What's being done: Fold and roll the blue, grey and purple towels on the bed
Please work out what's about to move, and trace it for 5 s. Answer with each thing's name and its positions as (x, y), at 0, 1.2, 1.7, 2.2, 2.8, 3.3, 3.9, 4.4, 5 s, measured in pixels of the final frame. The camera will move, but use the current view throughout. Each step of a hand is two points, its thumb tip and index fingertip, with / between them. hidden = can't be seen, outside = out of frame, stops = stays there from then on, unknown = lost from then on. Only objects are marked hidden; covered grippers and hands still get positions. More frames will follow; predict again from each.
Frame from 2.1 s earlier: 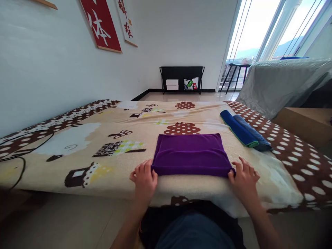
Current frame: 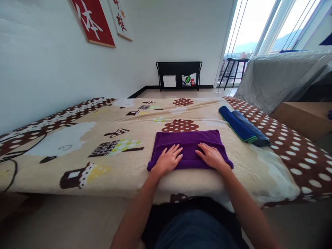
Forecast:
purple towel: (189, 150) (189, 151) (189, 151) (191, 157) (191, 155) stops
left hand: (181, 156)/(183, 149) (150, 171)/(154, 163) (150, 171)/(153, 164) (146, 176)/(150, 173) (186, 170)/(192, 164) (172, 163)/(173, 157) (172, 158)/(173, 152) (188, 157)/(189, 153) (189, 159)/(191, 153)
right hand: (197, 153)/(197, 147) (231, 170)/(227, 163) (232, 169)/(230, 163) (238, 174)/(235, 171) (200, 168)/(195, 163) (211, 161)/(208, 157) (207, 155)/(207, 149) (194, 156)/(193, 151) (194, 156)/(191, 151)

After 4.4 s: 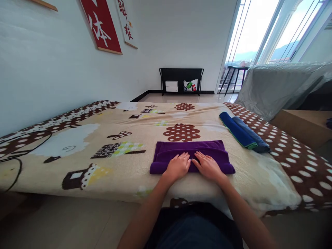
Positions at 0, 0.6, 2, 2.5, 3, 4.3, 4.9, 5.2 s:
left hand: (189, 161)/(190, 157) (190, 163)/(192, 157) (164, 138)/(164, 139) (173, 143)/(176, 138) (173, 151)/(175, 143) (153, 170)/(159, 163) (152, 164)/(155, 159) (183, 169)/(188, 161)
right hand: (195, 160)/(194, 155) (194, 160)/(192, 155) (222, 138)/(223, 139) (211, 140)/(210, 136) (209, 150)/(207, 142) (228, 170)/(225, 164) (228, 162)/(226, 161) (204, 167)/(195, 159)

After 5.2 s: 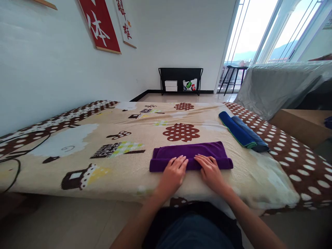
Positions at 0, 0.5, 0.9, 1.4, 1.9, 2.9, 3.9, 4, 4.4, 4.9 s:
left hand: (183, 168)/(188, 160) (169, 160)/(168, 154) (188, 161)/(190, 155) (171, 154)/(171, 148) (161, 162)/(164, 156) (154, 159)/(155, 152) (190, 164)/(192, 153) (189, 164)/(190, 153) (167, 164)/(168, 152) (163, 161)/(166, 155)
right hand: (203, 166)/(195, 158) (215, 157)/(214, 152) (198, 160)/(193, 155) (212, 150)/(211, 145) (224, 160)/(222, 154) (226, 160)/(225, 152) (196, 165)/(191, 152) (194, 165)/(191, 152) (217, 161)/(215, 150) (218, 157)/(211, 151)

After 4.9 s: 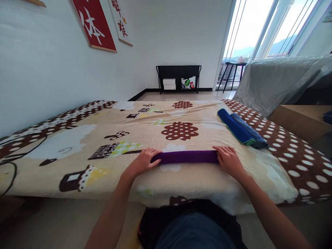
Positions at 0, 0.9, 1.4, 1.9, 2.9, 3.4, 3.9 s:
purple towel: (188, 157) (188, 155) (195, 145) (202, 112) (235, 112) (245, 112) (247, 72)
left hand: (162, 161)/(165, 154) (162, 162)/(164, 152) (166, 161)/(167, 151) (199, 174)/(194, 159) (202, 179)/(196, 152) (197, 176)/(199, 158) (196, 176)/(197, 160)
right hand: (216, 155)/(210, 149) (215, 160)/(212, 150) (223, 135)/(220, 128) (203, 79)/(210, 71) unknown

